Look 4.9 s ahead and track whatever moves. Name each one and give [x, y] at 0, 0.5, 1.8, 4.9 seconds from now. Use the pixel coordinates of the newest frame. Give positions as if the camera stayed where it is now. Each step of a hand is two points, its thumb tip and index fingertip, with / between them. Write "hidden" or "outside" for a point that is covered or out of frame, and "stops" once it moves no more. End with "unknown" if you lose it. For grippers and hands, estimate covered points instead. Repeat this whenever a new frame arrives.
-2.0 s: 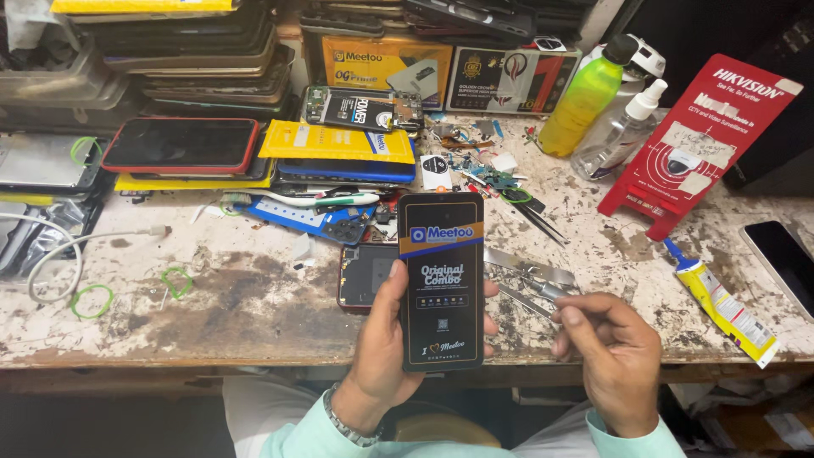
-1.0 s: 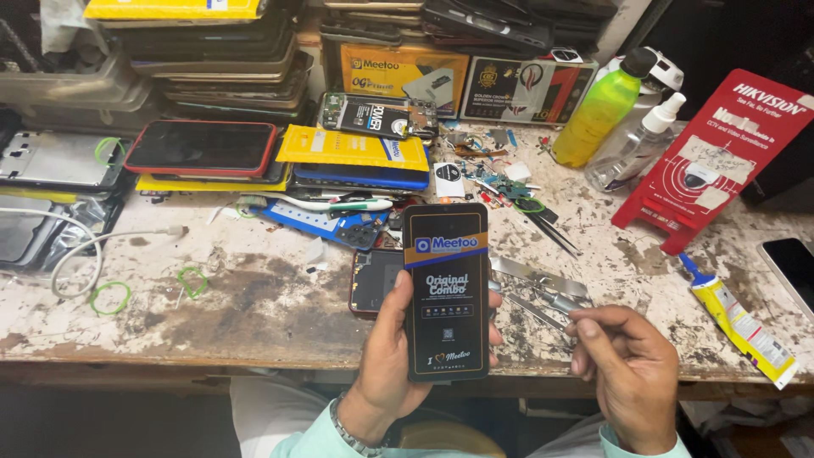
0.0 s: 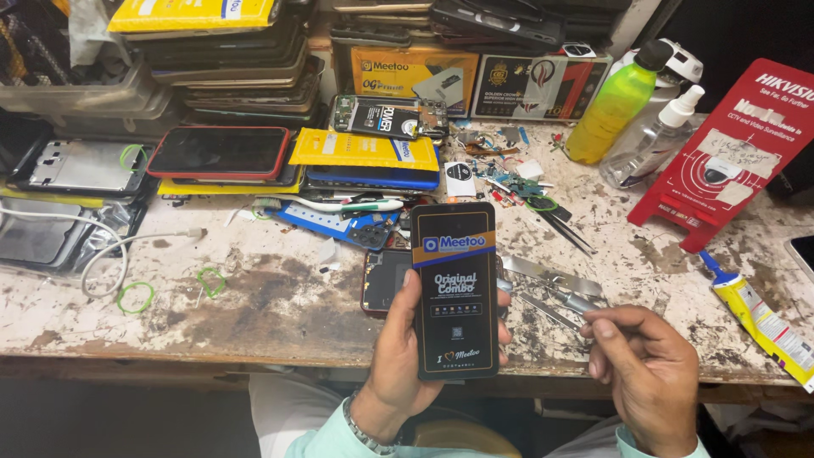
smartphone with Meetoo-printed screen film: [455, 290] [455, 292] [455, 294] [439, 288]
left hand: [407, 272]/[485, 267] [407, 272]/[485, 267] [408, 272]/[484, 270] [392, 266]/[462, 269]

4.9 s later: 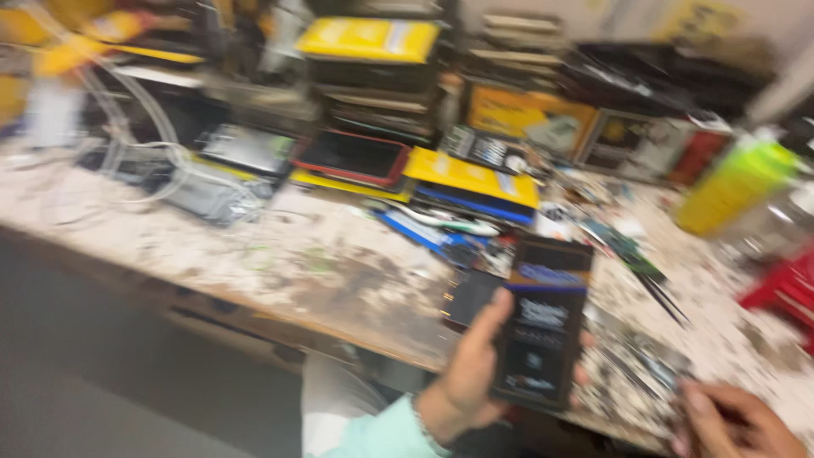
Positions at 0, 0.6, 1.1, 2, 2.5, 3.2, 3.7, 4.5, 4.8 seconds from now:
smartphone with Meetoo-printed screen film: [541, 322] [554, 332] [554, 331] [542, 334] [547, 343] [550, 345] [551, 344] [568, 346] [570, 347]
left hand: [500, 291]/[567, 310] [506, 302]/[586, 321] [496, 303]/[584, 327] [491, 291]/[582, 327] [497, 297]/[586, 339] [500, 297]/[594, 339] [502, 297]/[595, 339] [509, 314]/[592, 342] [513, 317]/[594, 338]

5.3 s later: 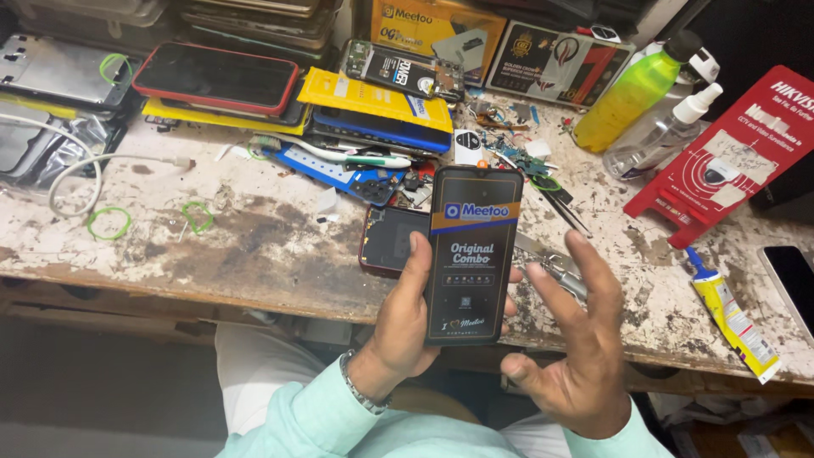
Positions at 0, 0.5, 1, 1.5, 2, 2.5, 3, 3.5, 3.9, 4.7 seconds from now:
right hand: [500, 363]/[533, 267] [472, 386]/[485, 316] [451, 406]/[463, 328] [430, 395]/[447, 308] [434, 395]/[448, 311] [467, 339]/[499, 267] [483, 351]/[527, 266] [469, 364]/[502, 283] [445, 364]/[474, 279] [430, 406]/[449, 326]

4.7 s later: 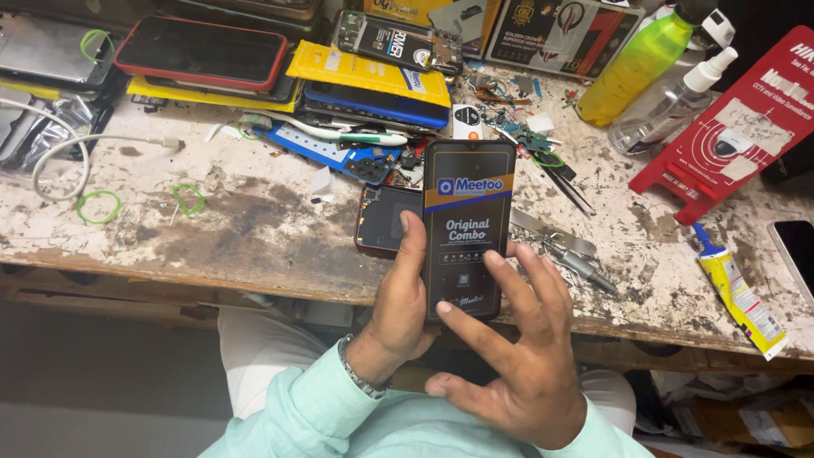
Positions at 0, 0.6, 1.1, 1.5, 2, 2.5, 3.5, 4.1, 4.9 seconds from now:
right hand: [427, 390]/[445, 310] [466, 371]/[494, 305] [465, 376]/[487, 312] [447, 385]/[465, 310] [448, 368]/[465, 297] [468, 352]/[502, 277] [427, 367]/[452, 281] [475, 358]/[507, 279] [452, 347]/[484, 267]

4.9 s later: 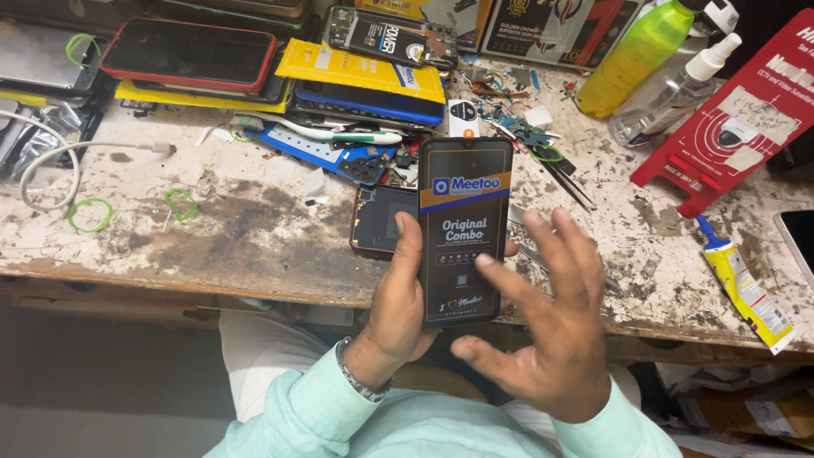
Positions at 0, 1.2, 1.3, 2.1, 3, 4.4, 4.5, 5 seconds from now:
right hand: [451, 350]/[483, 267] [489, 379]/[516, 304] [488, 379]/[515, 303] [486, 377]/[514, 301] [487, 398]/[506, 326] [450, 397]/[465, 316] [456, 402]/[471, 319] [481, 363]/[509, 281]

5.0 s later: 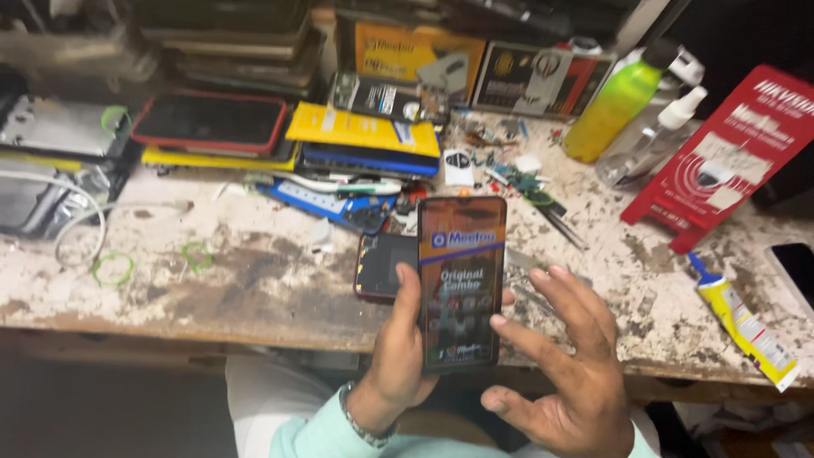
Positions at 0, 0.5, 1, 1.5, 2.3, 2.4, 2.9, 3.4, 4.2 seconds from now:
left hand: [398, 267]/[483, 264] [401, 272]/[481, 269] [398, 274]/[487, 283] [400, 266]/[490, 272] [401, 266]/[490, 266] stops
right hand: [478, 400]/[501, 318] [454, 329]/[493, 213] [481, 381]/[498, 301] [480, 383]/[506, 309] [483, 370]/[509, 273] [487, 383]/[516, 280] [477, 414]/[485, 327] [489, 439]/[501, 345] [482, 453]/[483, 366]

